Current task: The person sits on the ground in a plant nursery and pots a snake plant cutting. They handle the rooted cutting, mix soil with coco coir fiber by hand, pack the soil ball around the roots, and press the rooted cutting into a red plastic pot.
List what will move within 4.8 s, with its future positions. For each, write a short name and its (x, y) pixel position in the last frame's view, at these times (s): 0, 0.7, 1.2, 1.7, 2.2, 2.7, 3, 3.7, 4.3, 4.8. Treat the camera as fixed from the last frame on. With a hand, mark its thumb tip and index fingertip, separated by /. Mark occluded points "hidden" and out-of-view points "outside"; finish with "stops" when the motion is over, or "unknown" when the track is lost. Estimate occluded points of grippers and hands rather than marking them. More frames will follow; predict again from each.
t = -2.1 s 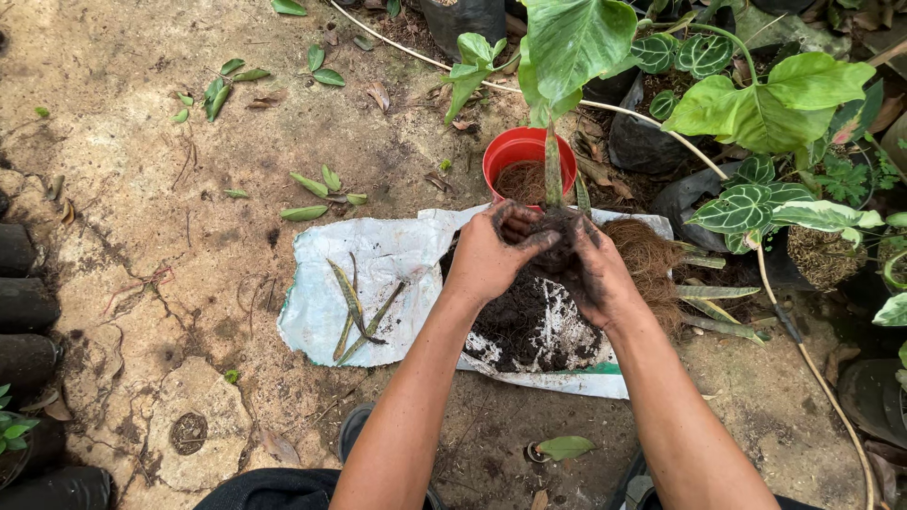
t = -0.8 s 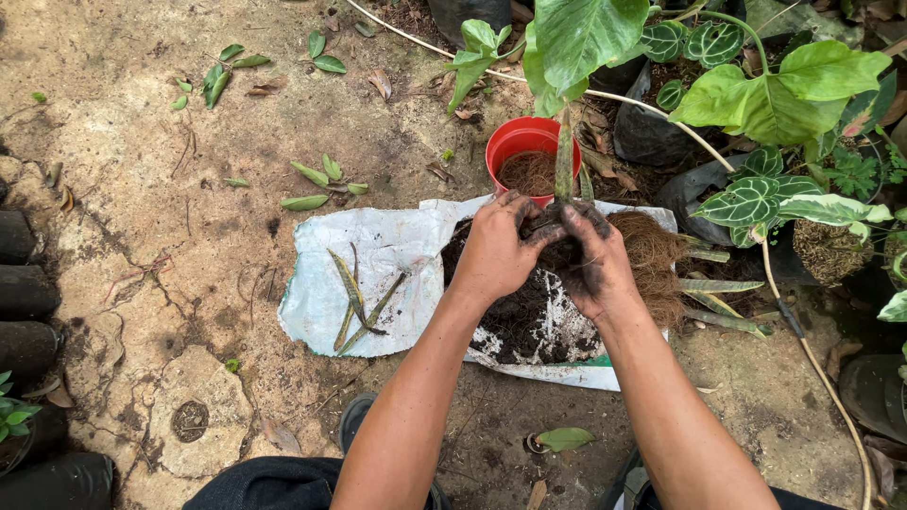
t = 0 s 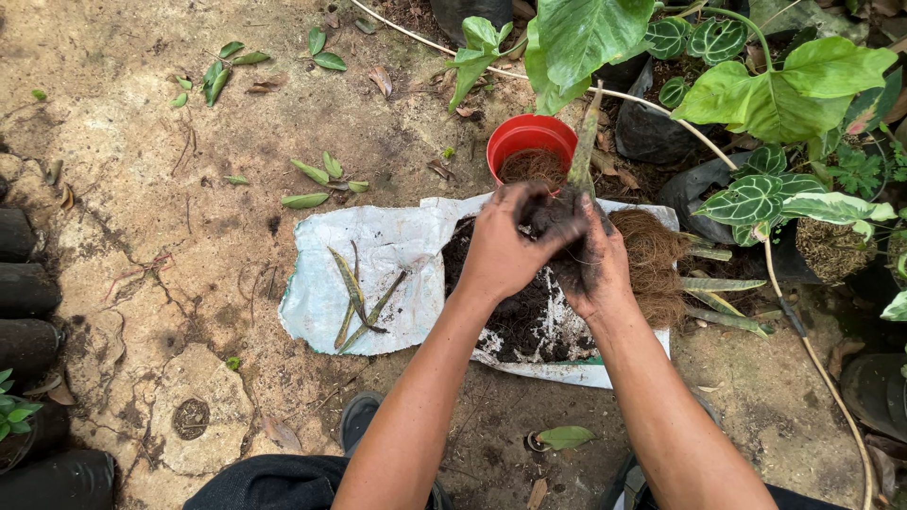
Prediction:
snake plant cutting with soil ball: (571, 203) (570, 203) (570, 203) (573, 207) (549, 212) (542, 232) (525, 224) (561, 209) (537, 213) (535, 215)
left hand: (577, 228)/(543, 196) (545, 200)/(552, 186) (556, 202)/(562, 195) (552, 195)/(563, 181) (507, 182)/(544, 169) (513, 220)/(575, 198) (505, 197)/(531, 204) (556, 200)/(567, 181) (511, 189)/(541, 186) (499, 190)/(535, 192)
right hand: (586, 200)/(563, 198) (586, 206)/(577, 189) (582, 211)/(573, 194) (588, 212)/(578, 201) (562, 222)/(556, 205) (560, 242)/(567, 175) (553, 240)/(553, 182) (577, 207)/(565, 183) (571, 214)/(545, 184) (569, 215)/(549, 187)

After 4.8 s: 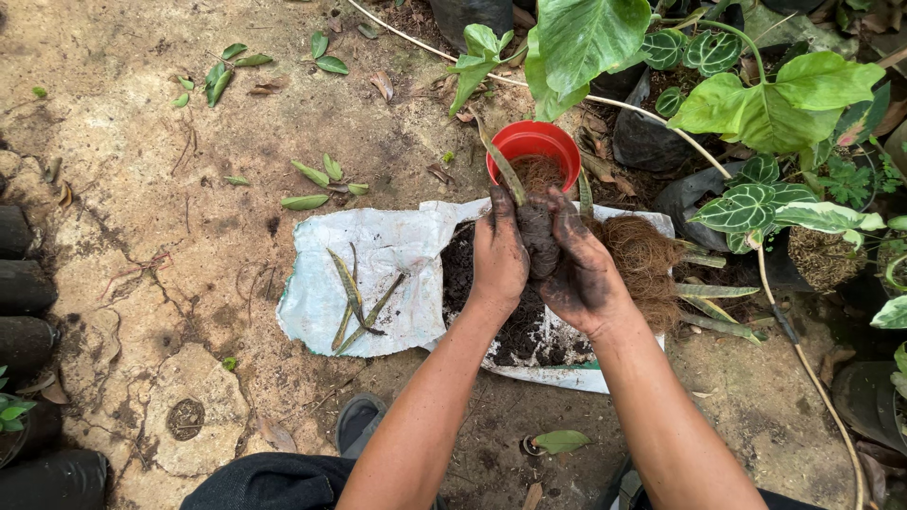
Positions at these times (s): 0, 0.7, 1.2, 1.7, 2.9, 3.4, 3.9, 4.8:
snake plant cutting with soil ball: (533, 220) (545, 203) (553, 198) (556, 195) (539, 188) (531, 194) stops
left hand: (498, 195)/(534, 197) (518, 182)/(541, 173) (564, 219)/(562, 182) (561, 202)/(558, 163) (529, 191)/(541, 175) (520, 181)/(536, 168) (510, 182)/(538, 176) (514, 178)/(533, 183)
right hand: (566, 220)/(547, 192) (582, 198)/(583, 169) (572, 215)/(583, 172) (576, 208)/(588, 174) (549, 226)/(571, 185) (540, 230)/(581, 182) (540, 237)/(563, 196) (547, 238)/(564, 203)

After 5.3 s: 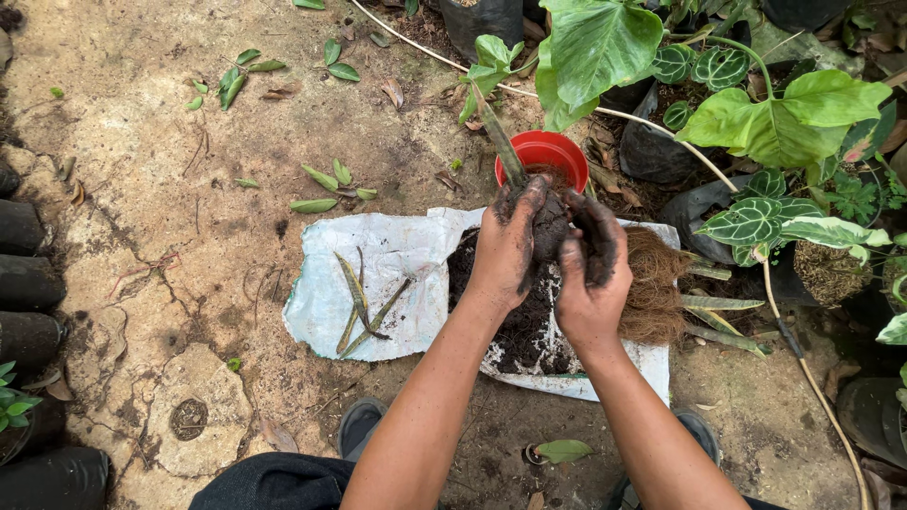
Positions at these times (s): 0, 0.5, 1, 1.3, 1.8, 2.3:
left hand: (535, 187)/(546, 175) (513, 182)/(541, 179) (515, 174)/(539, 184) (530, 180)/(548, 184) (521, 179)/(536, 182) (536, 187)/(551, 182)
right hand: (567, 241)/(592, 202) (547, 249)/(585, 208) (536, 253)/(572, 217) (546, 252)/(566, 223) (544, 250)/(554, 220) (600, 222)/(613, 188)

